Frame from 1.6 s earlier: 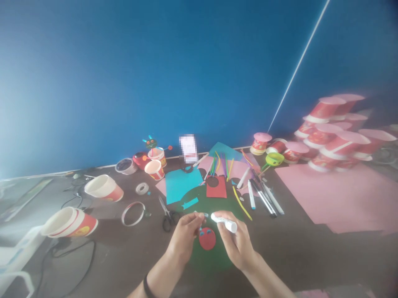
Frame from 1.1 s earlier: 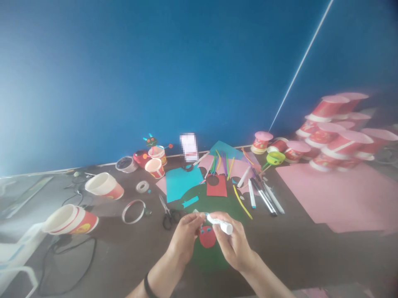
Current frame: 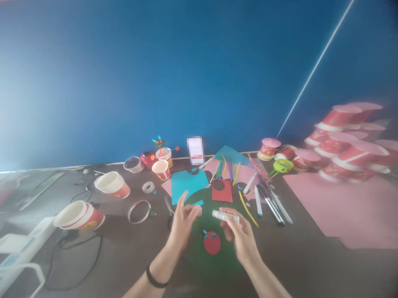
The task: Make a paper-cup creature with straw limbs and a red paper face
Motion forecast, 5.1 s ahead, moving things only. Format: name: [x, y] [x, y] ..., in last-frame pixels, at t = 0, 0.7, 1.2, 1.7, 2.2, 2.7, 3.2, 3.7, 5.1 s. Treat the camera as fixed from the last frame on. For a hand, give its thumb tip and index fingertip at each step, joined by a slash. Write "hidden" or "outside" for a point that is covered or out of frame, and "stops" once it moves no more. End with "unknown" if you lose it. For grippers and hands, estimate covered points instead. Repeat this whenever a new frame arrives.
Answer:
white glue stick: [226, 217] [214, 223] [222, 230] [247, 203] [248, 196] stops
translucent glue cap: [199, 211] [203, 213] [213, 217] [239, 196] hidden hidden hidden hidden hidden
tiny teal paper piece: [186, 193] [193, 203] [201, 197] [203, 203] [213, 217] [213, 224] [214, 227] [212, 230] [215, 226]
left hand: [200, 208]/[189, 193] [200, 210]/[196, 202] [206, 213]/[202, 197] [201, 212]/[203, 204] [208, 226]/[214, 220] [206, 230]/[215, 227] [204, 235]/[214, 234] [202, 235]/[214, 231] [206, 243]/[209, 234]
right hand: [226, 215]/[221, 212] [214, 230]/[209, 218] [223, 241]/[221, 227] [247, 209]/[242, 198] [220, 211]/[217, 214] [218, 218]/[216, 220] [218, 222]/[216, 225] [216, 224]/[216, 229] [218, 222]/[219, 226]

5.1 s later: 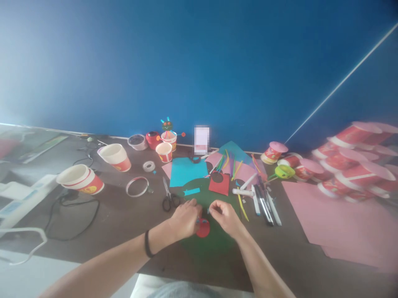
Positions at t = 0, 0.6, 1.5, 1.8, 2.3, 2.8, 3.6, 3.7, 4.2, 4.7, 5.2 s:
tiny teal paper piece: [208, 212] [210, 211] [212, 187] [210, 188] stops
round red paper face: [203, 228] [203, 228] [208, 196] [208, 196] [208, 198] stops
left hand: [196, 225]/[200, 218] [197, 225]/[206, 214] [206, 192]/[204, 181] [206, 193]/[203, 180] [206, 196]/[204, 180] [207, 195]/[204, 180] [207, 196]/[205, 180] stops
right hand: [212, 209]/[211, 213] [213, 206]/[213, 210] [213, 184]/[214, 188] [211, 185]/[212, 190] [212, 187]/[212, 191] stops

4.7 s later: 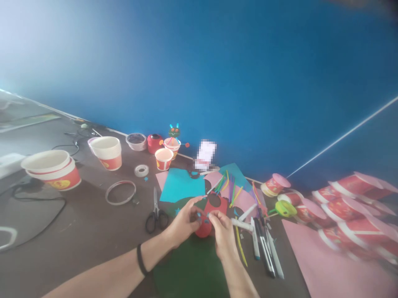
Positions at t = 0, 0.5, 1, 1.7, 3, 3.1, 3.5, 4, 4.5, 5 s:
tiny teal paper piece: [208, 214] [208, 215] [208, 215] [207, 215] hidden hidden [210, 209] stops
round red paper face: [203, 227] [203, 226] [204, 227] [203, 226] [202, 226] [202, 225] [206, 221] stops
left hand: [201, 223]/[204, 199] [202, 225]/[203, 199] [202, 224]/[203, 199] [202, 221]/[202, 197] [203, 222]/[201, 197] [203, 221]/[201, 197] [203, 215]/[199, 196] [200, 208]/[195, 194] [203, 209]/[203, 213] [204, 209]/[204, 213]

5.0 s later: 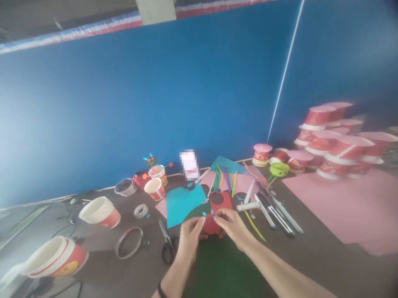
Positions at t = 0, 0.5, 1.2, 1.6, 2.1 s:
left hand: [205, 216]/[209, 219] [206, 218]/[209, 220] [207, 219]/[209, 225] [207, 220]/[208, 224] [190, 212]/[187, 206]

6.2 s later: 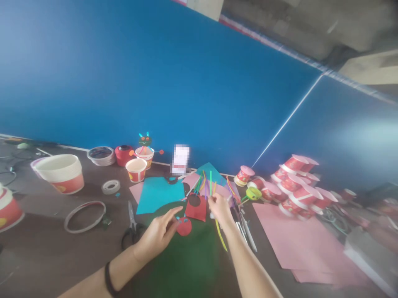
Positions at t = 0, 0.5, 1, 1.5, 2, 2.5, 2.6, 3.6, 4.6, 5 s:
green straw: [211, 184] [219, 185] [227, 183] [234, 182] [231, 191] [226, 205] [218, 207] [183, 231] [191, 255] [190, 253]
yellow straw: [220, 234] [220, 234] [220, 234] [220, 234] [220, 234] [220, 234] [220, 234] [221, 230] [192, 237] [191, 234]
left hand: [178, 222]/[183, 209] [178, 222]/[183, 210] [178, 222]/[183, 210] [179, 223]/[183, 211] [178, 223]/[183, 212] [201, 228]/[205, 218] [214, 221]/[214, 214] [185, 208]/[189, 209] [194, 225]/[196, 224] [193, 216]/[194, 221]
right hand: [210, 197]/[211, 202] [220, 196]/[219, 194] unknown

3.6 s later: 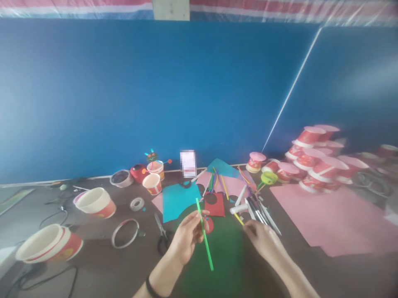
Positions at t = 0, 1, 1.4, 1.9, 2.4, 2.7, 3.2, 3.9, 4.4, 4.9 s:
green straw: [205, 234] [216, 253] [216, 251] [191, 250] [197, 252] [198, 250] [202, 247] [204, 250] [205, 247] [201, 240]
yellow straw: [242, 223] [214, 237] [213, 235] [185, 242] [195, 240] [197, 237] [196, 233] [197, 237] [199, 235] [199, 246]
yellow straw: hidden [254, 176] [254, 176] [254, 176] [248, 175] [245, 170] [200, 230] [202, 233] [205, 234] [204, 236]
left hand: [201, 214]/[206, 212] [214, 227]/[216, 225] [211, 218]/[214, 222] [186, 217]/[187, 222] [189, 222]/[191, 219] [191, 220]/[192, 218] [194, 219]/[195, 216] [198, 220]/[198, 218] [197, 221]/[202, 217] [197, 224]/[203, 217]
right hand: [245, 228]/[245, 234] [215, 243]/[214, 259] [216, 246]/[216, 261] [249, 184]/[247, 186] [247, 179]/[248, 177] [242, 177]/[243, 176] [209, 247]/[211, 248] [208, 235]/[209, 247] [201, 243]/[202, 255] [202, 239]/[199, 258]

